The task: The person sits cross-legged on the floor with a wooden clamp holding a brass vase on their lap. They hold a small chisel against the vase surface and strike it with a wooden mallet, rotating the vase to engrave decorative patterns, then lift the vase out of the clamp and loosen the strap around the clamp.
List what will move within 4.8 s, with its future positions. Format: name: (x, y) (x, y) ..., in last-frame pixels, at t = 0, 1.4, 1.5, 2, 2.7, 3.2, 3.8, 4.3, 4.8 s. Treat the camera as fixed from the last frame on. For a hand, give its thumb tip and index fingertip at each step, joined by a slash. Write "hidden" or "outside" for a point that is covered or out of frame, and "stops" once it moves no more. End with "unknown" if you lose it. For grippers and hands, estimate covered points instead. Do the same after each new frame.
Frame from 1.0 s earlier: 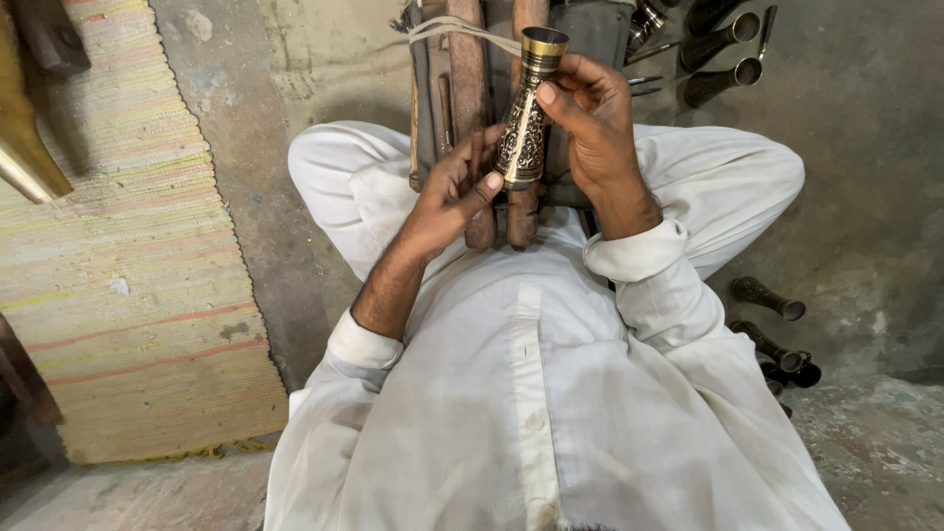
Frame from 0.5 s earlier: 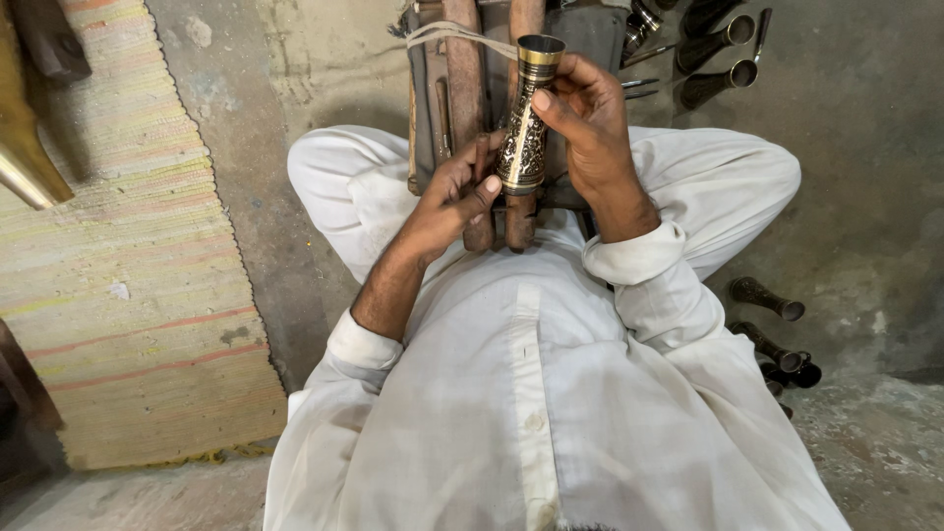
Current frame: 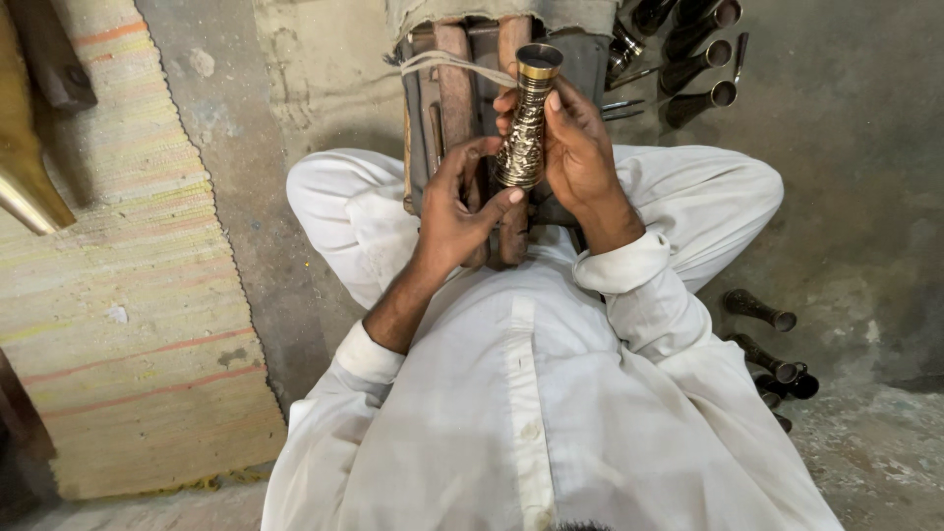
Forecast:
engraved brass vase: (527, 118) (628, 37) (640, 41) (870, 130) (787, 294) stops
engraved brass vase: hidden outside outside hidden hidden hidden (664, 20) (706, 3) (493, 138)
left hand: (517, 192)/(493, 144) (531, 210)/(526, 191) (529, 211)/(525, 192) (534, 221)/(530, 204) (530, 227)/(526, 214) (530, 225)/(523, 212) (528, 223)/(524, 204) (535, 218)/(527, 203) (433, 154)/(443, 143)
right hand: (554, 96)/(519, 70) outside outside (894, 119)/outside (778, 287)/(802, 281) (774, 119)/(823, 85) outside (714, 11)/outside (495, 225)/(492, 204)

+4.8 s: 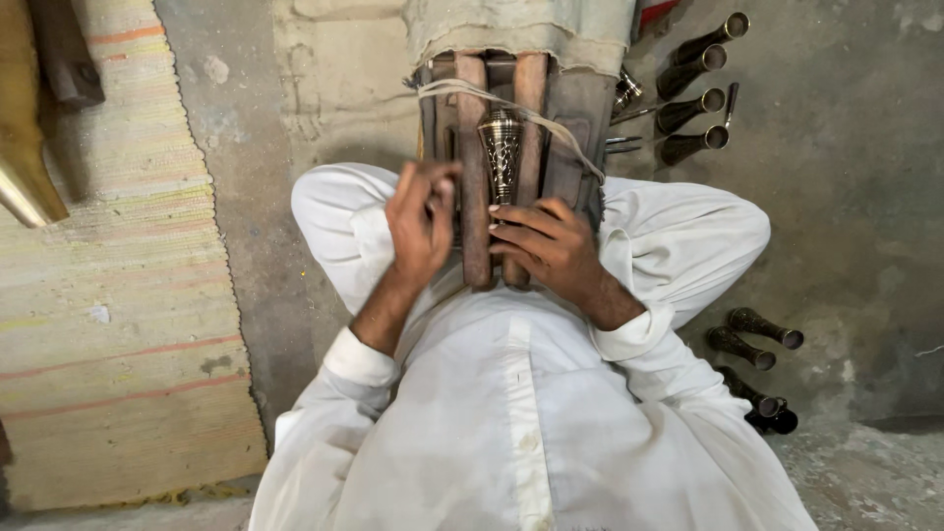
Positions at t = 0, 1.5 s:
beige cord strap: (512, 108) (491, 207)
left hand: (444, 177)/(455, 167) (430, 202)/(429, 192)
right hand: (499, 248)/(499, 228) (570, 198)/(582, 199)

